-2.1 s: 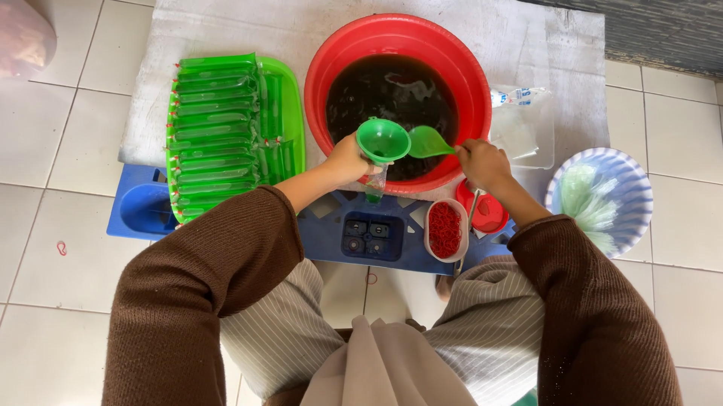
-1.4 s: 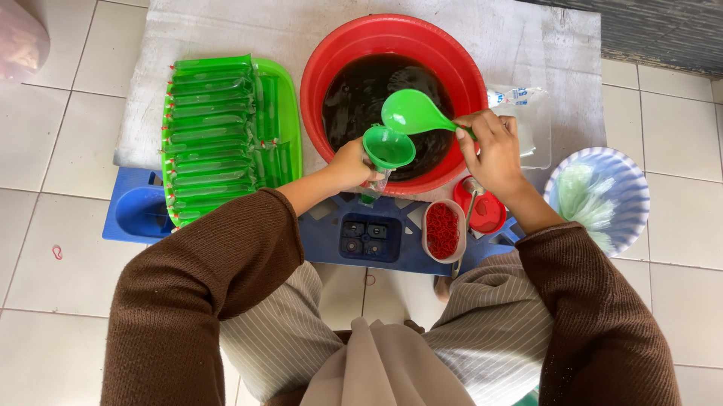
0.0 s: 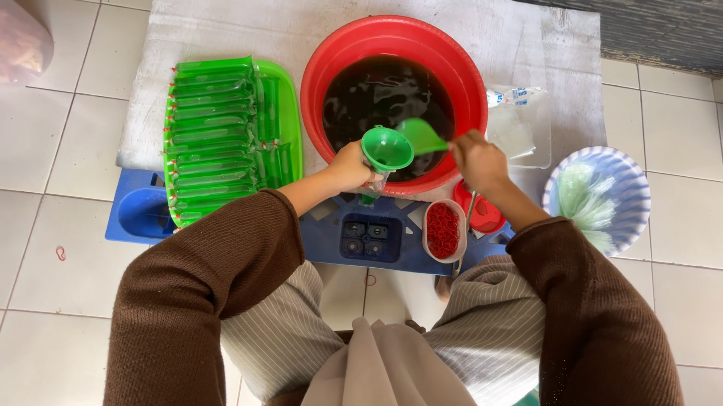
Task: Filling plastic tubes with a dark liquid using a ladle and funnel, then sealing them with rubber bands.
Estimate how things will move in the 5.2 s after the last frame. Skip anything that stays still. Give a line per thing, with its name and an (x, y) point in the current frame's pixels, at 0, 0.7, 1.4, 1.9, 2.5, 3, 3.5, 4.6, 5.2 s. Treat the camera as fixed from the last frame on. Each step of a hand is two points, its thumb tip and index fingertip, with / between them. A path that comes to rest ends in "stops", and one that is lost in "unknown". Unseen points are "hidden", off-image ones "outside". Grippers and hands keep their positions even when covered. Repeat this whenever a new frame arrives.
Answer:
green plastic ladle: (427, 139) (429, 114) (428, 162) (431, 113) (430, 139) (426, 143) (413, 130) (425, 120) (427, 112)
left hand: (385, 178)/(380, 156) (383, 178)/(380, 157) (386, 179)/(382, 157) (382, 179)/(382, 160) (396, 182)/(397, 156) (394, 190)/(391, 166) (386, 190)/(383, 172) (390, 172)/(386, 143) (394, 179)/(388, 150)
right hand: (450, 147)/(454, 148) (463, 126)/(465, 131) (448, 164)/(454, 164) (464, 128)/(466, 131) (453, 149)/(457, 148) (449, 147)/(451, 153) (455, 135)/(452, 129) (448, 140)/(449, 140) (452, 136)/(457, 132)

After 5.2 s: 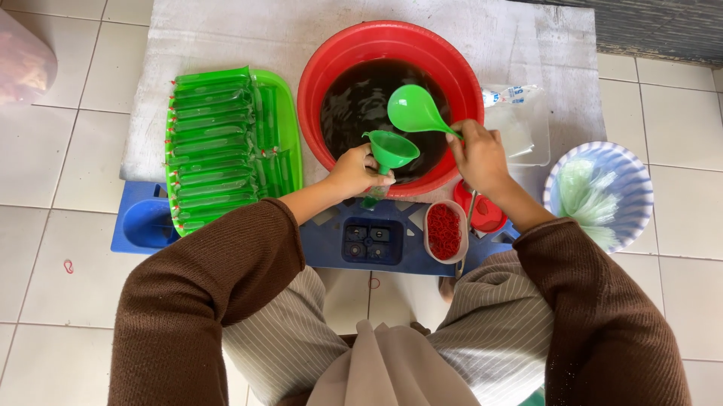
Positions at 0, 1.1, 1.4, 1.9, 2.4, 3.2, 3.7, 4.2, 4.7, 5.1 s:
green plastic ladle: (423, 114) (405, 122) (418, 126) (413, 123) (409, 120) (423, 129) (428, 106) (422, 151) (427, 106) (427, 105)
left hand: (392, 182)/(386, 153) (386, 178)/(383, 155) (388, 179)/(383, 157) (386, 179)/(384, 158) (386, 180)/(385, 158) (387, 189)/(384, 168) (390, 180)/(388, 159) stops
right hand: (449, 137)/(453, 132) (441, 137)/(442, 132) (443, 147)/(445, 140) (435, 146)/(437, 143) (438, 140)/(442, 134) (453, 151)/(447, 143) (457, 134)/(455, 121) (439, 160)/(435, 153) (460, 132)/(454, 120) (463, 136)/(458, 121)

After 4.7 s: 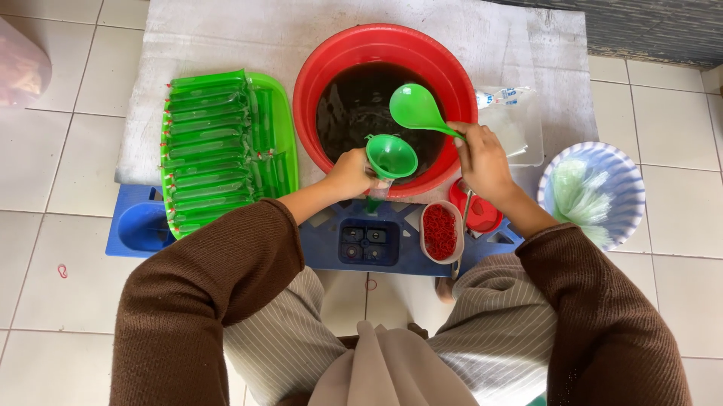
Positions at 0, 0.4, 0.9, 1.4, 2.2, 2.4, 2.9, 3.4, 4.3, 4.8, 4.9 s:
green plastic ladle: (424, 113) (424, 111) (417, 153) (408, 123) (417, 166) (417, 150) (405, 131) (418, 171) (411, 131) (416, 138) (417, 175)
right hand: (457, 138)/(450, 126) (460, 141)/(455, 127) (438, 169)/(431, 157) (449, 148)/(438, 136) (441, 175)/(434, 166) (443, 166)/(436, 157) (445, 151)/(441, 145) (443, 180)/(442, 174) (455, 151)/(447, 143) (449, 169)/(442, 152) (450, 185)/(442, 180)

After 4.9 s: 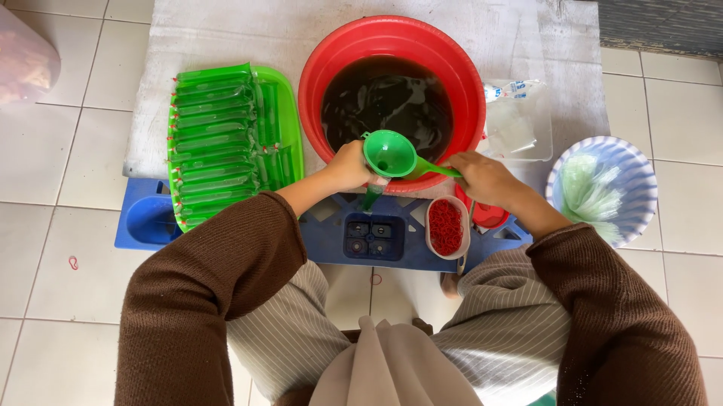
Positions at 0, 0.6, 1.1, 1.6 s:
green plastic ladle: (424, 167) (423, 148) (419, 118) (425, 135)
green plastic funnel: (389, 155) (390, 156) (390, 155) (403, 154)
left hand: (386, 184)/(381, 160) (388, 185)/(383, 160) (388, 185)/(384, 162) (399, 189)/(400, 172)
right hand: (456, 178)/(449, 173) (446, 168)/(444, 161) (467, 150)/(459, 137) (469, 163)/(454, 153)

